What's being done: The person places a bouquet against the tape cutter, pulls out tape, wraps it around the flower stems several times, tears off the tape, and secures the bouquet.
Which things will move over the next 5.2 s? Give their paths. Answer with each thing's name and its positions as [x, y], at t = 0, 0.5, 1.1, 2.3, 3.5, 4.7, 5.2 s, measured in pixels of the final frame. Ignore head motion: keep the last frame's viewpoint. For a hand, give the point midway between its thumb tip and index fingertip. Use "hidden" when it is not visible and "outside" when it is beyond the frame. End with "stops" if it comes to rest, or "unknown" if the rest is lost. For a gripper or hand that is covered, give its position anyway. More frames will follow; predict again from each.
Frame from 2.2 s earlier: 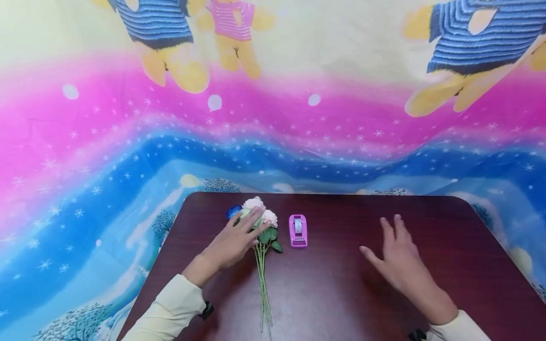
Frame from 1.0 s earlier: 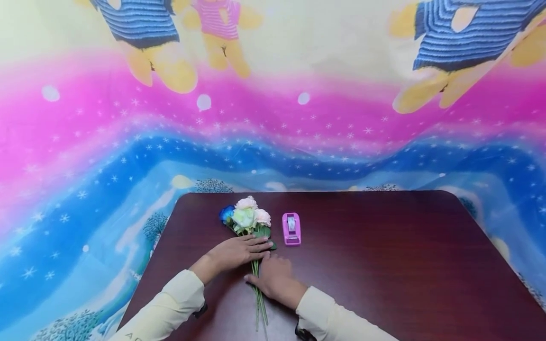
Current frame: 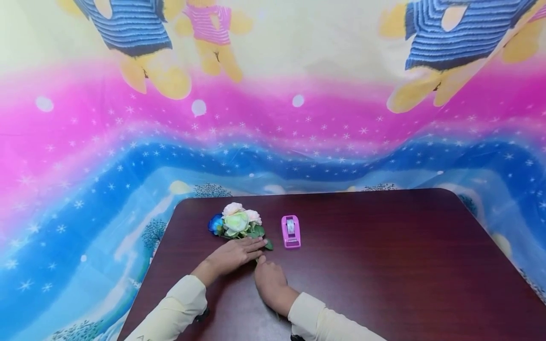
bouquet of artificial flowers: [244, 232] [235, 232] [236, 242] [231, 253] [229, 254] [233, 250] [234, 249]
left hand: [259, 255] [257, 250] [276, 248] [274, 247] [278, 250] stops
right hand: [265, 267] [267, 259] [283, 257] [306, 250] [302, 251] [294, 244] [294, 242]

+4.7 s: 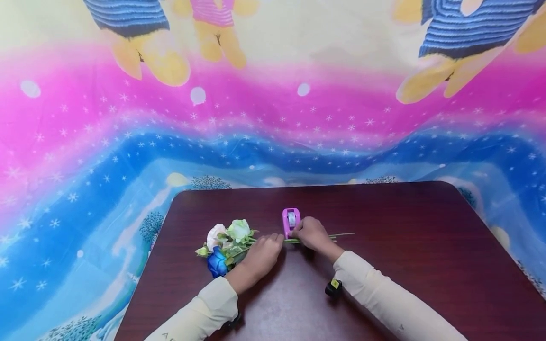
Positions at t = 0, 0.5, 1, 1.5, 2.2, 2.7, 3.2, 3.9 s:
right hand: [296, 239] [295, 237] [298, 229] [296, 229] [295, 230] [294, 237] [298, 248] [302, 257]

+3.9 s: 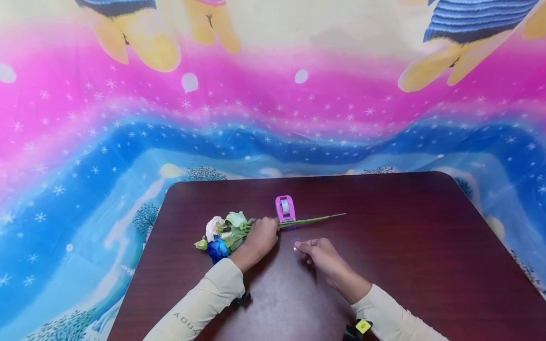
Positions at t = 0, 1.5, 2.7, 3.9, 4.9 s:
bouquet of artificial flowers: [234, 234] [230, 248] [231, 247] [230, 245] [228, 243]
left hand: [278, 231] [284, 243] stops
right hand: [299, 250] [299, 243] [296, 233] [298, 228] [292, 229]

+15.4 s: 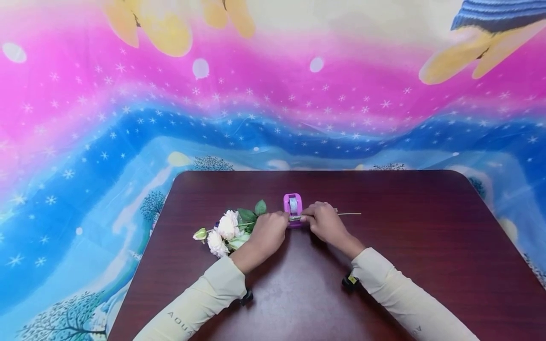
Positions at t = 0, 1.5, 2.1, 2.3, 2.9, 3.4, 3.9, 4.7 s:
bouquet of artificial flowers: [238, 232] [240, 220] [239, 224] [238, 228] [236, 228] [235, 230] [234, 229] [234, 226]
right hand: [303, 217] [303, 220] [303, 221] [305, 224] [310, 228] [306, 229] [305, 224] [305, 221]

